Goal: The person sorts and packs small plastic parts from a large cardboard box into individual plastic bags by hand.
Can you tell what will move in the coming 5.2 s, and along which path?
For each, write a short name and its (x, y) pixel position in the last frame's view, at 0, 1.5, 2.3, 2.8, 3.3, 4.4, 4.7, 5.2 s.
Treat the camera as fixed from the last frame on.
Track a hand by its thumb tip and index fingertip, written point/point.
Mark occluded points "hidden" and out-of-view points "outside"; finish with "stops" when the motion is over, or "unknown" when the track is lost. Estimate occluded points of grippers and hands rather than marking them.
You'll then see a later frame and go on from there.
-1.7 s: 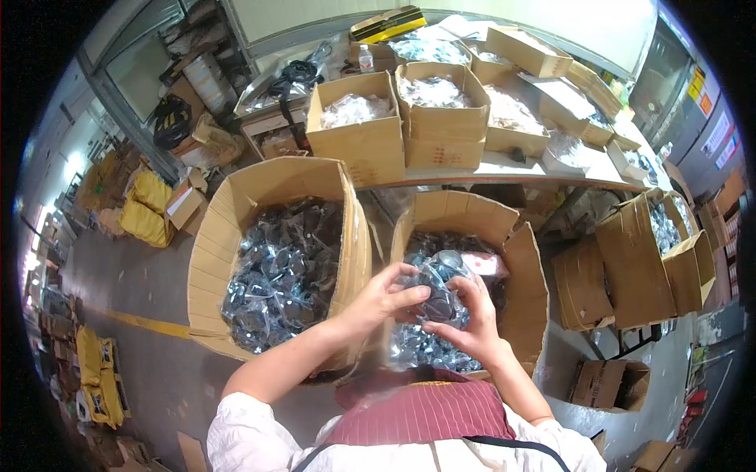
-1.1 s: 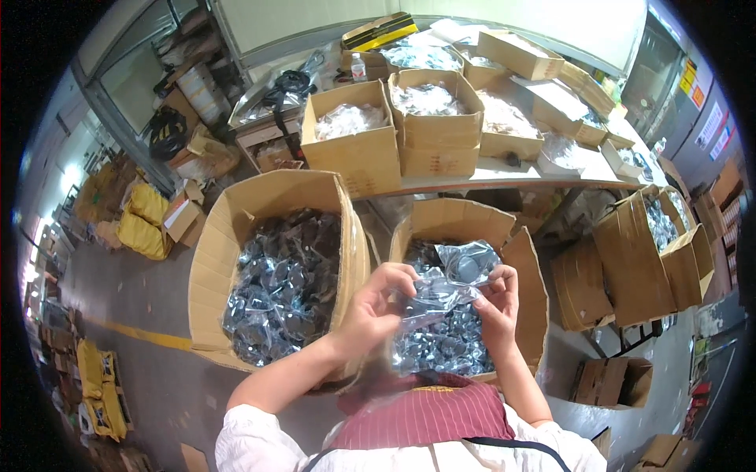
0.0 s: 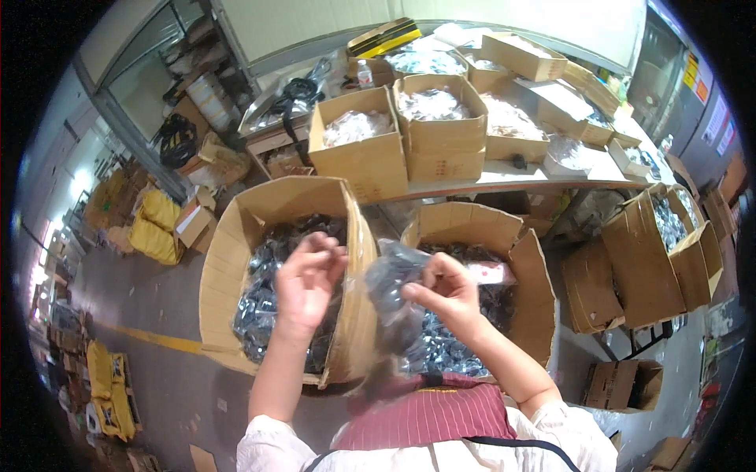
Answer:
clear bag of black plastic parts: (393, 277) (340, 272) hidden hidden hidden hidden hidden hidden
clear bag of black plastic parts: (399, 328) (424, 321) (278, 280) (322, 270) (294, 240) hidden hidden hidden
left hand: (321, 255)/(324, 238) (319, 267)/(337, 228) (262, 292)/(297, 282) (302, 266)/(377, 280) (279, 263)/(319, 249) (341, 336)/(329, 314) (341, 338)/(323, 312) (324, 347)/(324, 335)
right hand: (408, 292)/(430, 289) (405, 290)/(400, 293) (296, 285)/(278, 248) (355, 236)/(343, 222) (451, 302)/(455, 289) (480, 345)/(479, 337) (489, 351)/(488, 334) (490, 331)/(492, 323)

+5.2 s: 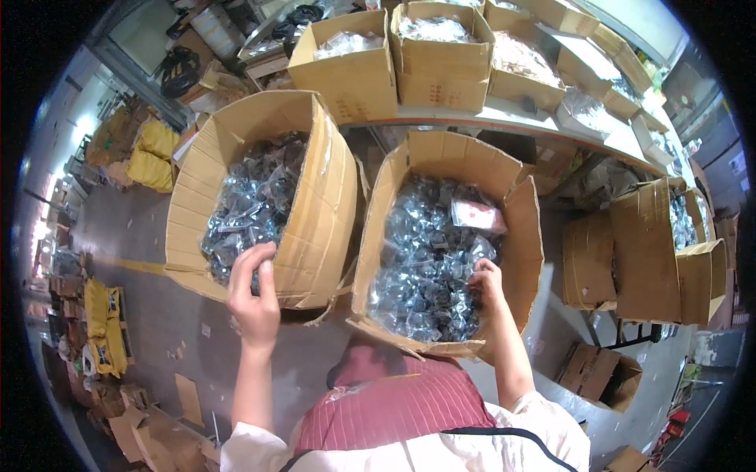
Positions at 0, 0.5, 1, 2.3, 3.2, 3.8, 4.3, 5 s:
clear bag of black plastic parts: (480, 256) (452, 272) (457, 275) (288, 328) (305, 275) (306, 264) (235, 214) hidden
clear bag of black plastic parts: hidden hidden hidden hidden (266, 313) (271, 306) (196, 260) (298, 233)
left hand: (265, 264)/(267, 251) (428, 286)/(437, 253) (439, 306)/(444, 271) (269, 342)/(275, 318) (249, 270)/(271, 255) (245, 265)/(266, 252) (179, 252)/(183, 239) (267, 247)/(266, 202)
right hand: (473, 280)/(477, 272) (436, 328)/(433, 309) (440, 344)/(443, 326) (300, 337)/(281, 289) (350, 307)/(344, 261) (331, 313)/(329, 252) (348, 242)/(350, 202) (333, 246)/(338, 210)

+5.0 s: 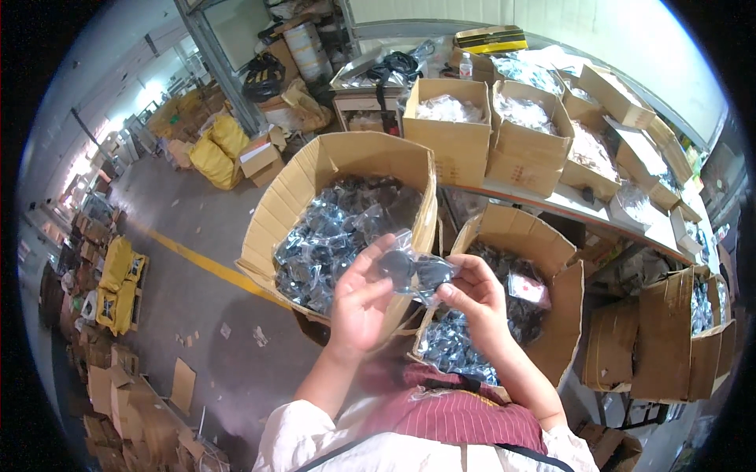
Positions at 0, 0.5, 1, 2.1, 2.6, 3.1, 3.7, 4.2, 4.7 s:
clear bag of black plastic parts: hidden hidden hidden hidden hidden hidden (517, 342) (499, 314) (506, 311)
left hand: (388, 277)/(390, 239) (407, 286)/(390, 238) (405, 293)/(388, 255) (378, 283)/(374, 264) (390, 288)/(377, 264) (404, 297)/(389, 266) (407, 283)/(409, 255) (480, 330)/(478, 304) (472, 318)/(474, 310)
right hand: (444, 291)/(449, 262) (466, 284)/(467, 264) (440, 297)/(436, 271) (466, 372)/(461, 347) (462, 368)/(459, 348) (469, 362)/(465, 355) (531, 325)/(523, 325) (520, 327)/(528, 297) (532, 318)/(539, 309)

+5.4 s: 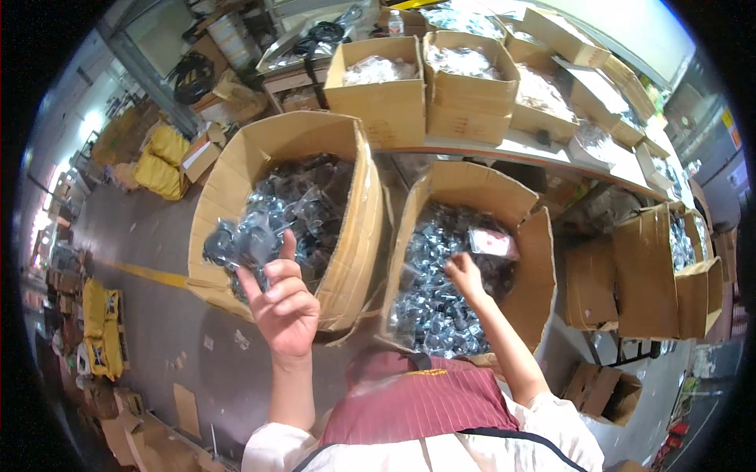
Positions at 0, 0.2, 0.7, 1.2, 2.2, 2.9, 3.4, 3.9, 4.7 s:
clear bag of black plastic parts: hidden hidden (412, 270) (444, 268) (300, 216) hidden hidden hidden hidden
clear bag of black plastic parts: hidden hidden hidden hidden hidden (407, 309) (424, 298) (430, 287) (415, 281)
clear bag of black plastic parts: hidden hidden hidden hidden hidden hidden hidden (447, 332) (469, 327)
left hand: (250, 261)/(293, 236) (281, 287)/(300, 272) (318, 297)/(321, 280) (413, 314)/(402, 268) (291, 273)/(304, 259) (314, 288)/(324, 282) (417, 320)/(403, 258) (426, 315)/(408, 257) (384, 289)/(389, 257)
right hand: (448, 267)/(454, 259) (426, 288)/(432, 271) (425, 261)/(422, 266) (494, 264)/(476, 249) (391, 330)/(396, 299) (408, 319)/(407, 302) (445, 332)/(439, 285) (466, 312)/(465, 273) (487, 296)/(474, 273)

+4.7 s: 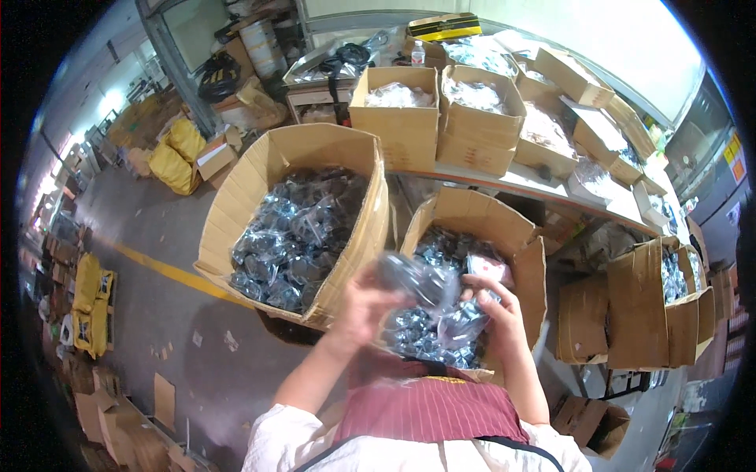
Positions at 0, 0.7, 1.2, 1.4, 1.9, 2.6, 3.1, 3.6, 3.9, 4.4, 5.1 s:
clear bag of black plastic parts: (463, 321) (451, 290) (430, 289) (424, 288) (278, 212) hidden hidden hidden hidden hidden hidden
clear bag of black plastic parts: hidden hidden hidden hidden hidden hidden hidden (411, 329) (458, 308) (460, 304) (319, 211)
clear bag of black plastic parts: hidden hidden hidden hidden hidden hidden hidden hidden hidden (494, 340) (490, 311)
left hand: (387, 284)/(394, 257) (426, 288)/(431, 268) (400, 280)/(414, 268) (395, 280)/(407, 267) (322, 247)/(343, 233) (344, 277)/(350, 270) (356, 278)/(359, 273) (351, 282)/(356, 279) (340, 276)/(346, 272) (448, 327)/(448, 289) (335, 244)/(388, 235)
right hand: (480, 300)/(469, 280) (477, 307)/(471, 262) (468, 307)/(462, 262) (466, 307)/(456, 264) (419, 307)/(427, 286) (397, 355)/(385, 330) (409, 361)/(392, 342) (411, 340)/(407, 326) (456, 328)/(449, 306) (494, 361)/(479, 319) (494, 319)/(482, 295)

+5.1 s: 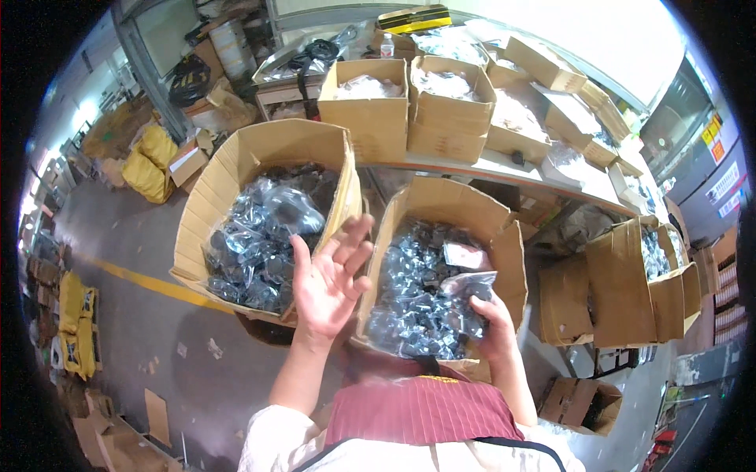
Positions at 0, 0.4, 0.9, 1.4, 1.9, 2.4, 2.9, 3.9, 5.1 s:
clear bag of black plastic parts: (469, 297) (437, 306) (425, 293) (422, 286) (361, 257) hidden hidden hidden hidden
clear bag of black plastic parts: hidden hidden hidden hidden hidden hidden hidden (433, 274) (326, 243)
left hand: (305, 239)/(359, 226) (435, 306)/(435, 278) (420, 291)/(416, 272) (401, 288)/(403, 256) (332, 256)/(357, 235) (299, 276)/(295, 254) (309, 273)/(305, 253) (334, 280)/(332, 257) (300, 257)/(319, 242)
right hand: (474, 304)/(460, 282) (447, 343)/(438, 280) (449, 325)/(446, 286) (450, 311)/(456, 283) (441, 273)/(436, 275) (383, 359)/(365, 341) (384, 355)/(381, 349) (441, 271)/(412, 260) (377, 232)/(342, 243)

